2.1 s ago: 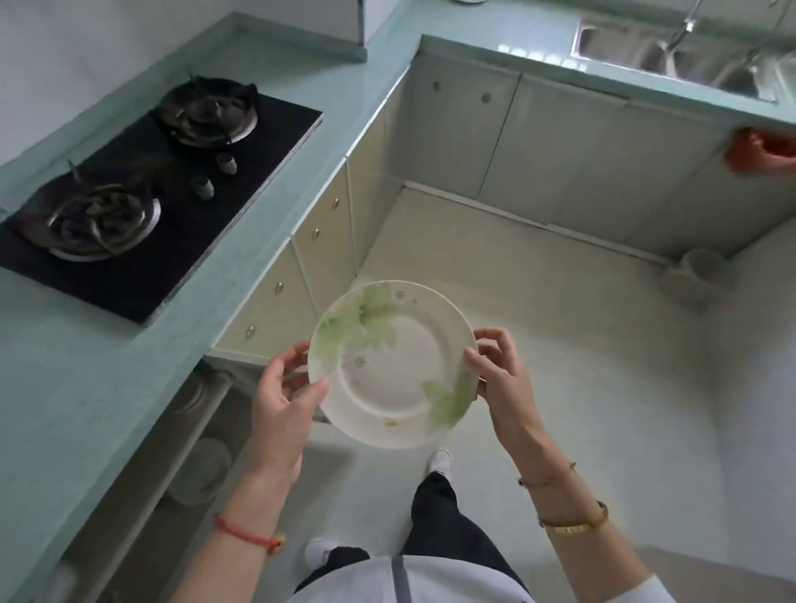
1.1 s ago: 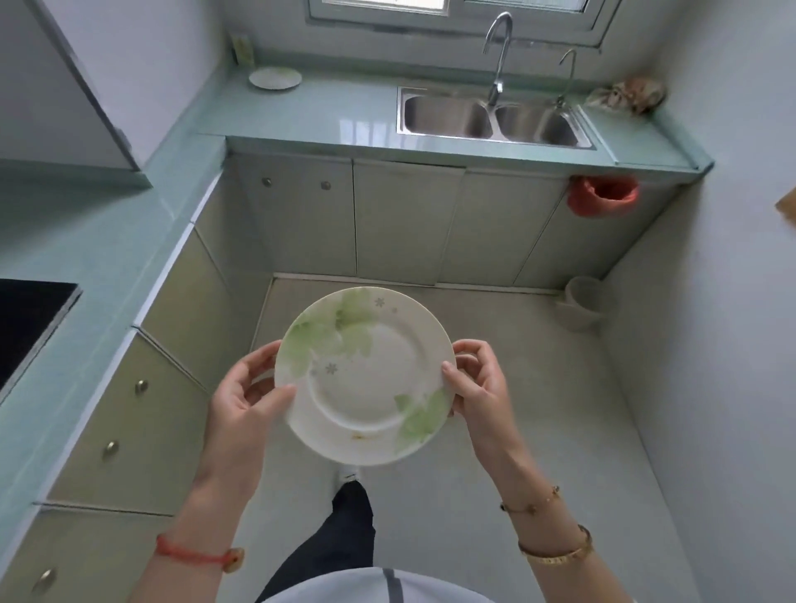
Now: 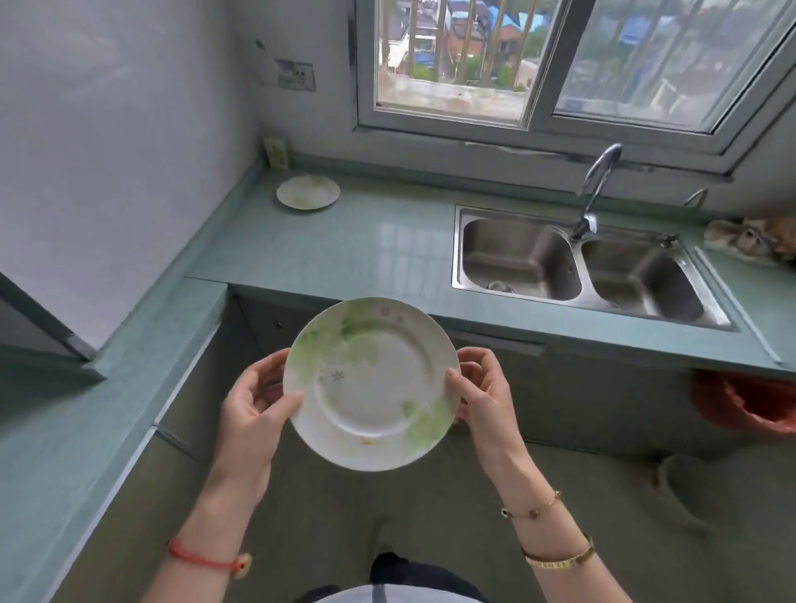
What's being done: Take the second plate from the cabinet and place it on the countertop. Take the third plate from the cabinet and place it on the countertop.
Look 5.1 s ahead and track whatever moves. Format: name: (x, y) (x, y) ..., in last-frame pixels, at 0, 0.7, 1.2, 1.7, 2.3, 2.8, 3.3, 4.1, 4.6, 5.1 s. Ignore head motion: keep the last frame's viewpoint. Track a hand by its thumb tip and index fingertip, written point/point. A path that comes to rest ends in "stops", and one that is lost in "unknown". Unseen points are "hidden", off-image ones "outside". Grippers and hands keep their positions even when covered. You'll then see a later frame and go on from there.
small white plate with green leaves: (372, 384) (359, 231) (368, 184) (386, 195) (387, 206) stops
left hand: (301, 397)/(294, 354) (313, 230)/(308, 207) (332, 179)/(331, 160) (357, 191)/(357, 178) (360, 203)/(358, 193) (359, 203)/(358, 193) (342, 187)/(342, 175) (311, 189)/(309, 173) (298, 302)/(287, 283) (327, 559)/(298, 558)
right hand: (446, 371)/(450, 360) (408, 220)/(409, 213) (406, 179)/(408, 174) (415, 193)/(418, 188) (413, 202)/(417, 199) (411, 201)/(418, 200) (396, 183)/(397, 185) (384, 185)/(380, 182) (356, 237)/(346, 238) (328, 391)/(314, 398)

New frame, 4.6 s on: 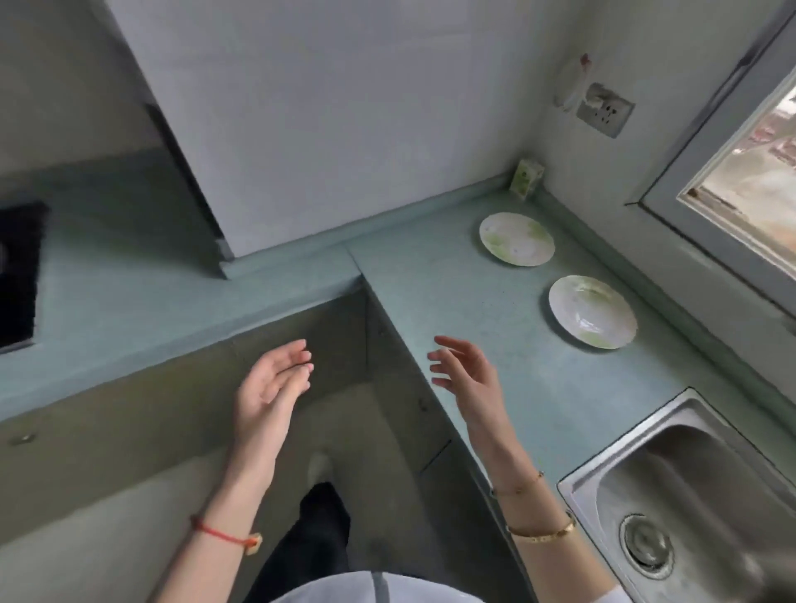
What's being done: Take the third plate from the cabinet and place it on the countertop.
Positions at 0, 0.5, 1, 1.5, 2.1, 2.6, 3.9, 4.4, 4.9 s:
left hand: (304, 371)/(305, 346) outside outside unknown
right hand: (441, 351)/(434, 341) (189, 509)/(177, 498) outside outside unknown

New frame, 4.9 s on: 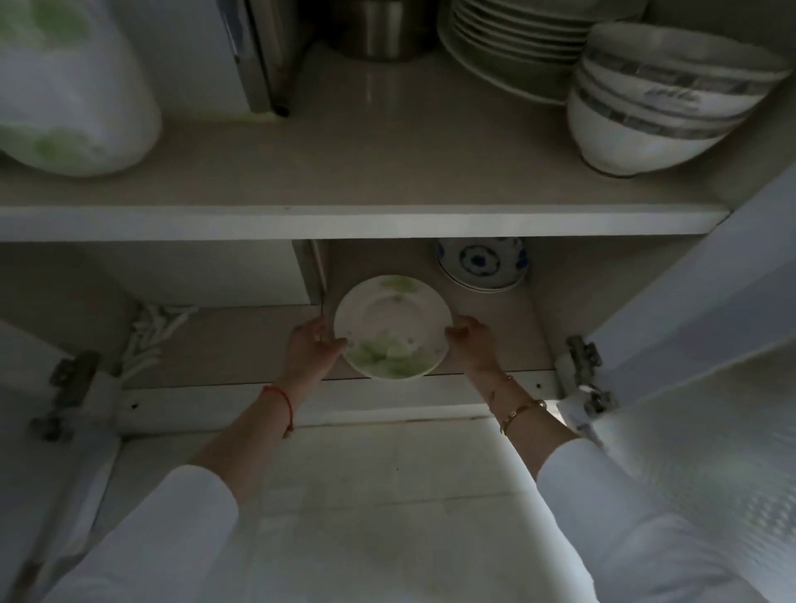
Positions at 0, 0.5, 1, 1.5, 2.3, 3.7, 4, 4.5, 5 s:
white plate with green leaves: (393, 327) (392, 327) (391, 344) (406, 447) hidden hidden hidden hidden hidden
left hand: (348, 344)/(335, 326) (349, 350)/(340, 327) (334, 371)/(320, 344) (246, 518)/(224, 424) unknown
right hand: (450, 332)/(451, 328) (444, 331)/(451, 322) (458, 347)/(466, 333) (579, 455)/(563, 381) unknown

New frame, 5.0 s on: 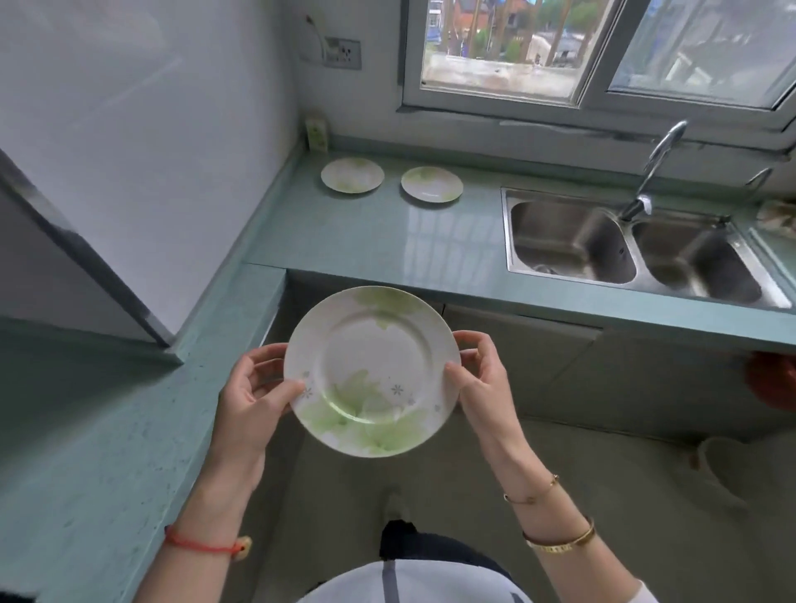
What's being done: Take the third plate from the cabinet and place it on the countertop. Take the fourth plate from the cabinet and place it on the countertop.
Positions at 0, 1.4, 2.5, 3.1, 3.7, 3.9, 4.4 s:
white plate with green leaves: (372, 372) (331, 228) (330, 232) (330, 232) (330, 232) hidden hidden
left hand: (301, 382)/(289, 347) (302, 227)/(294, 214) (283, 214)/(275, 208) (289, 291)/(278, 288) outside outside unknown
right hand: (447, 367)/(447, 339) (366, 217)/(367, 212) (361, 203)/(359, 204) (338, 239)/(328, 242) (360, 490)/(349, 512) outside outside

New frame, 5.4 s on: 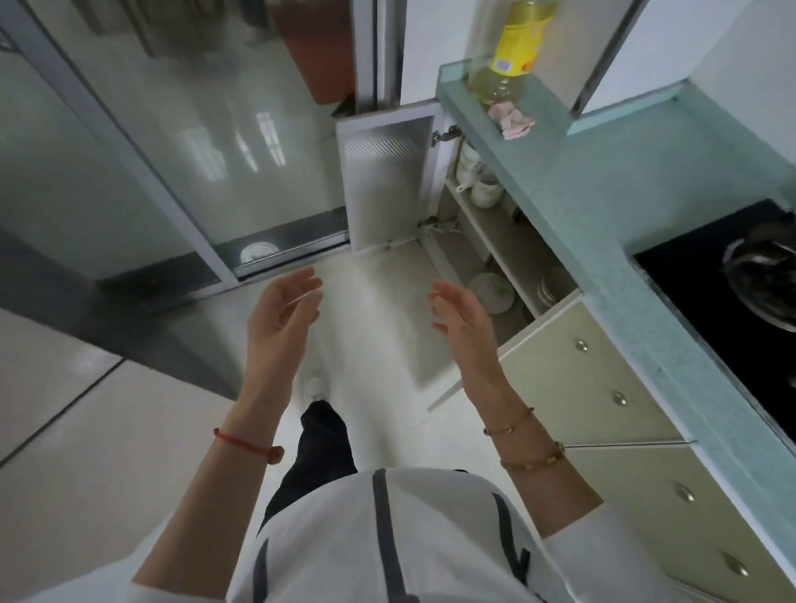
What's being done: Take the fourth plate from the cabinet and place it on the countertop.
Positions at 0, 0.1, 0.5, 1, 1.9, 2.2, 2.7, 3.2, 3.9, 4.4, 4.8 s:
white plate with green leaves: (491, 293) (491, 293) (491, 293) (491, 293) (491, 293) (491, 293) (489, 293) (484, 293) (455, 273) (479, 206) (499, 184)
left hand: (316, 299)/(317, 277) (313, 250)/(316, 233) (353, 140)/(360, 127) (437, 124)/(445, 118) (461, 254)/(465, 251) (468, 269)/(473, 266) (476, 281)/(482, 278) (467, 281)/(478, 277) (435, 257)/(451, 248) (448, 188)/(471, 176) (474, 158)/(509, 133)
right hand: (436, 302)/(431, 287) (427, 268)/(424, 254) (433, 200)/(437, 193) (485, 189)/(489, 187) (482, 291)/(485, 287) (488, 308)/(491, 308) (499, 311)/(504, 312) (494, 314)/(500, 311) (464, 300)/(474, 295) (487, 245)/(503, 236) (491, 240)/(514, 234)

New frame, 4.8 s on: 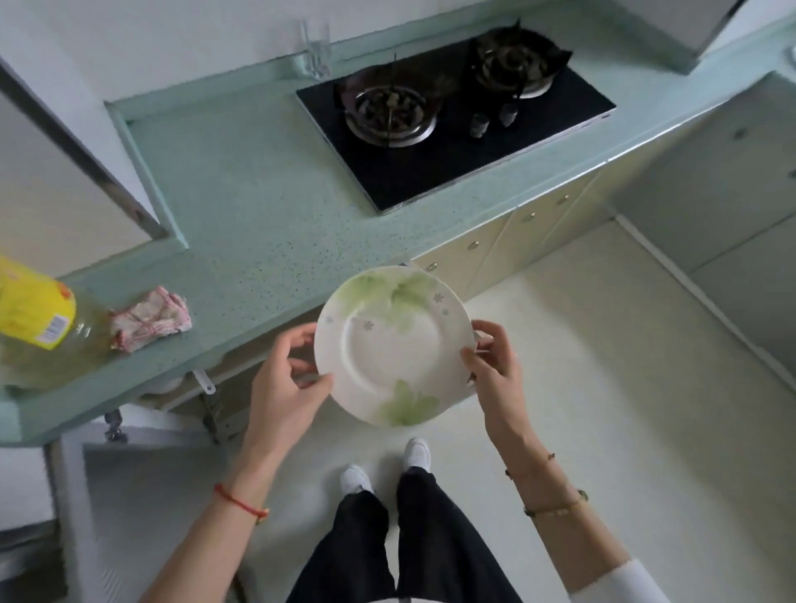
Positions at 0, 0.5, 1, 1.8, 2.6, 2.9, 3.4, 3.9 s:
white plate with green leaves: (396, 346) (620, 334) outside outside outside outside outside outside
left hand: (332, 378)/(323, 330) (537, 335)/(549, 281) (749, 265)/(773, 216) outside outside outside outside outside
right hand: (466, 356)/(464, 329) (690, 374)/(706, 347) outside outside outside outside outside outside

